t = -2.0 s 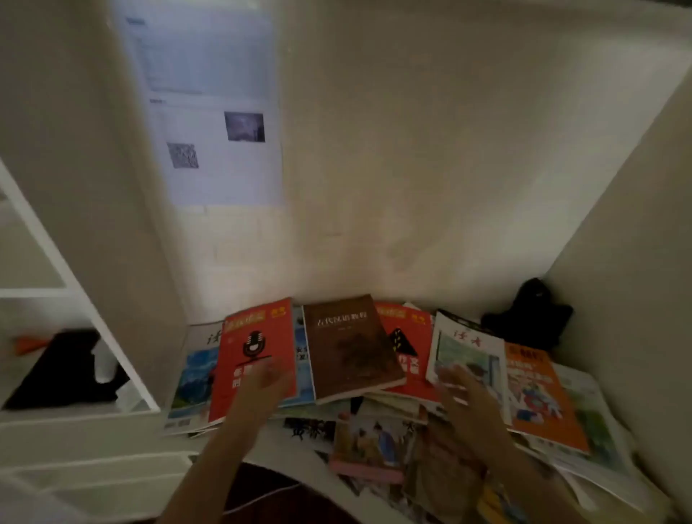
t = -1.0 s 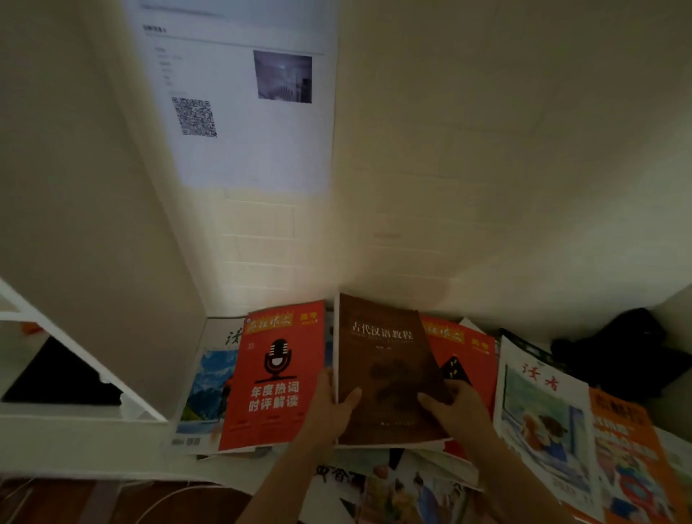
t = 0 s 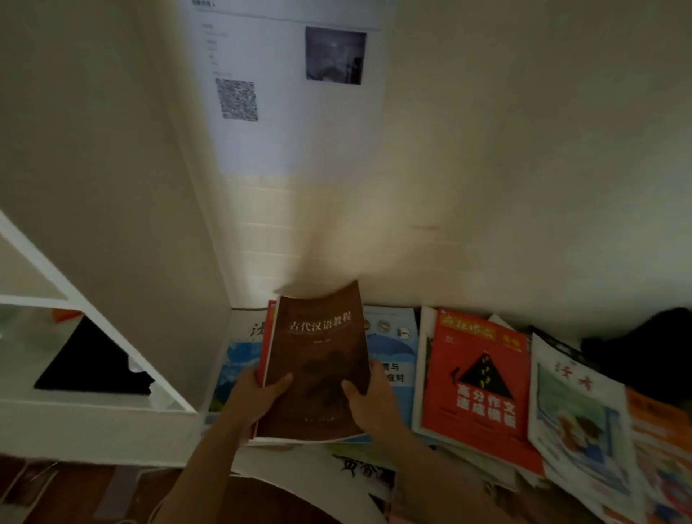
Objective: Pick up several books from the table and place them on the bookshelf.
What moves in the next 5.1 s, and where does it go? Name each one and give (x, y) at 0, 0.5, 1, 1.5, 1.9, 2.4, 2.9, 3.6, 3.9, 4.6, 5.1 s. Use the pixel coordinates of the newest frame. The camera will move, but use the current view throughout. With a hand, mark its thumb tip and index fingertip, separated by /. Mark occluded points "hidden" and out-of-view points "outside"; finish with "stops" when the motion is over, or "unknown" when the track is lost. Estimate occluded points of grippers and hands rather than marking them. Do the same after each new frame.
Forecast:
brown Chinese textbook: (316, 364) (498, 371) (498, 387) (497, 350) (415, 334) (401, 329) (405, 284) hidden hidden hidden hidden
red magazine with microphone cover: (266, 348) (436, 329) (439, 341) (434, 293) (335, 296) (331, 294) (299, 246) hidden hidden hidden hidden
red magazine with road cover: (480, 387) (480, 387) (431, 335) (427, 292) (411, 251) (400, 253) hidden hidden hidden hidden hidden
left hand: (300, 373)/(282, 365) (461, 369)/(432, 348) (466, 374)/(420, 356) (471, 362)/(440, 323) (390, 357)/(363, 309) (374, 346)/(339, 304) (369, 319)/(302, 263) unknown
right hand: (343, 376)/(361, 355) (521, 396)/(548, 369) (519, 415)/(539, 389) (517, 366)/(503, 349) (426, 349)/(463, 310) (406, 363)/(447, 326) (421, 341)/(472, 286) unknown

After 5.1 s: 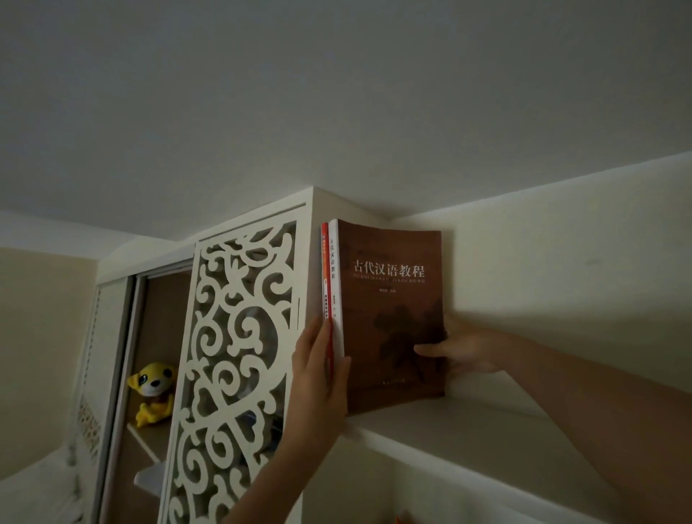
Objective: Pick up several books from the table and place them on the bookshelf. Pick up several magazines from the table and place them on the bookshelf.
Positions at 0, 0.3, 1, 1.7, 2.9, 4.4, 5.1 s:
left hand: (348, 353)/(330, 315) (350, 375)/(336, 319) (347, 396)/(331, 333) unknown
right hand: (412, 351)/(408, 339) (374, 338)/(397, 285) (330, 348)/(361, 295) unknown

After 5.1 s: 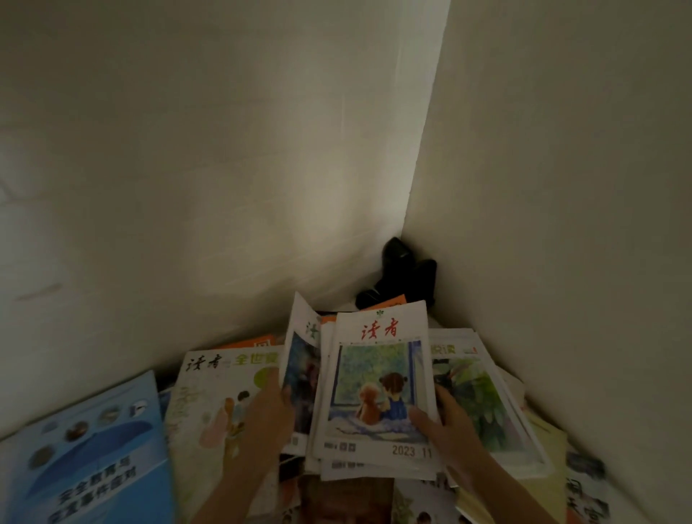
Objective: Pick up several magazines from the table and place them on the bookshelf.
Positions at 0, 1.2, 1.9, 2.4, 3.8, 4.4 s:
orange illustrated magazine: (384, 304) (334, 273) (177, 287) hidden hidden hidden
Reader magazine with underwater girl cover: (302, 373) (350, 376) (230, 366) (192, 347) hidden hidden
left hand: (296, 369)/(280, 377) (321, 396)/(303, 371) (191, 402)/(163, 372) (136, 389)/(114, 368) unknown
right hand: (404, 404)/(415, 384) (377, 406)/(385, 381) (256, 403)/(289, 356) (233, 389)/(261, 333) unknown

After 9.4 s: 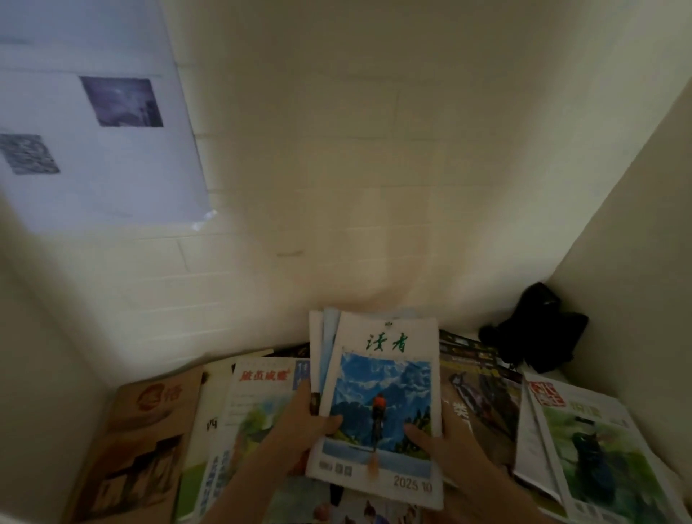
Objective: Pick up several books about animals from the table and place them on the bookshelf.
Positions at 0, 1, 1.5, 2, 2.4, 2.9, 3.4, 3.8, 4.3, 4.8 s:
magazine with red pavilion cover: (254, 421) (278, 437) (307, 354) (379, 415) (381, 417) (428, 370) (440, 316) (460, 326) (384, 229) hidden
reptile encyclopedia book: hidden hidden (300, 452) (281, 418) (298, 379) (376, 416) (377, 367) (390, 371) (318, 328) hidden
left hand: (344, 416)/(328, 378) (265, 433)/(223, 408) (283, 344)/(276, 335) (269, 424)/(243, 412) (293, 383)/(273, 361) (353, 407)/(329, 392) (349, 384)/(342, 347) (355, 379)/(339, 346) (262, 354)/(242, 309) unknown
right hand: (400, 421)/(415, 397) (404, 429)/(412, 410) (420, 388)/(407, 401) (402, 424)/(402, 410) (401, 426)/(406, 408) (413, 384)/(403, 404) (413, 388)/(433, 347) (402, 389)/(429, 350) (346, 350)/(374, 301) unknown

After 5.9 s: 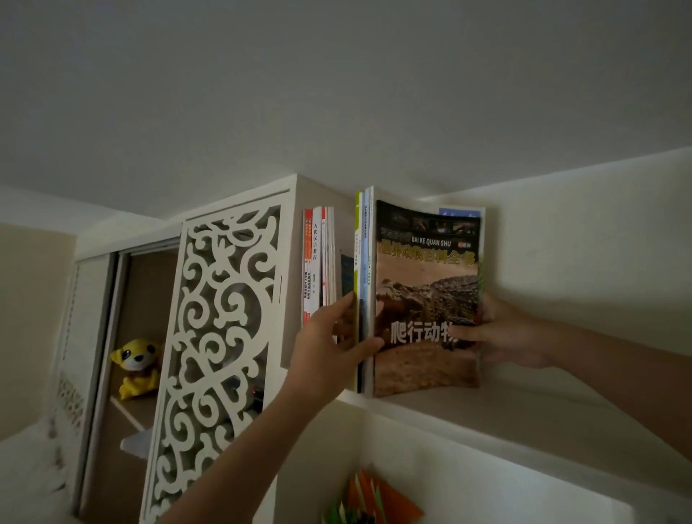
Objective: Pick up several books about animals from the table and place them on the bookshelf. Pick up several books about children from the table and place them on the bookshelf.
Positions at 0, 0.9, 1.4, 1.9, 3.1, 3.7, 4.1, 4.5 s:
magazine with red pavilion cover: (460, 214) (402, 232) (403, 232) hidden hidden hidden hidden hidden
reptile encyclopedia book: (425, 303) (386, 301) (386, 302) (488, 437) hidden hidden hidden hidden
left hand: (376, 339)/(363, 295) (359, 368)/(353, 285) (355, 370)/(347, 289) unknown
right hand: (449, 338)/(445, 305) (343, 325)/(373, 268) (344, 352)/(365, 276) unknown

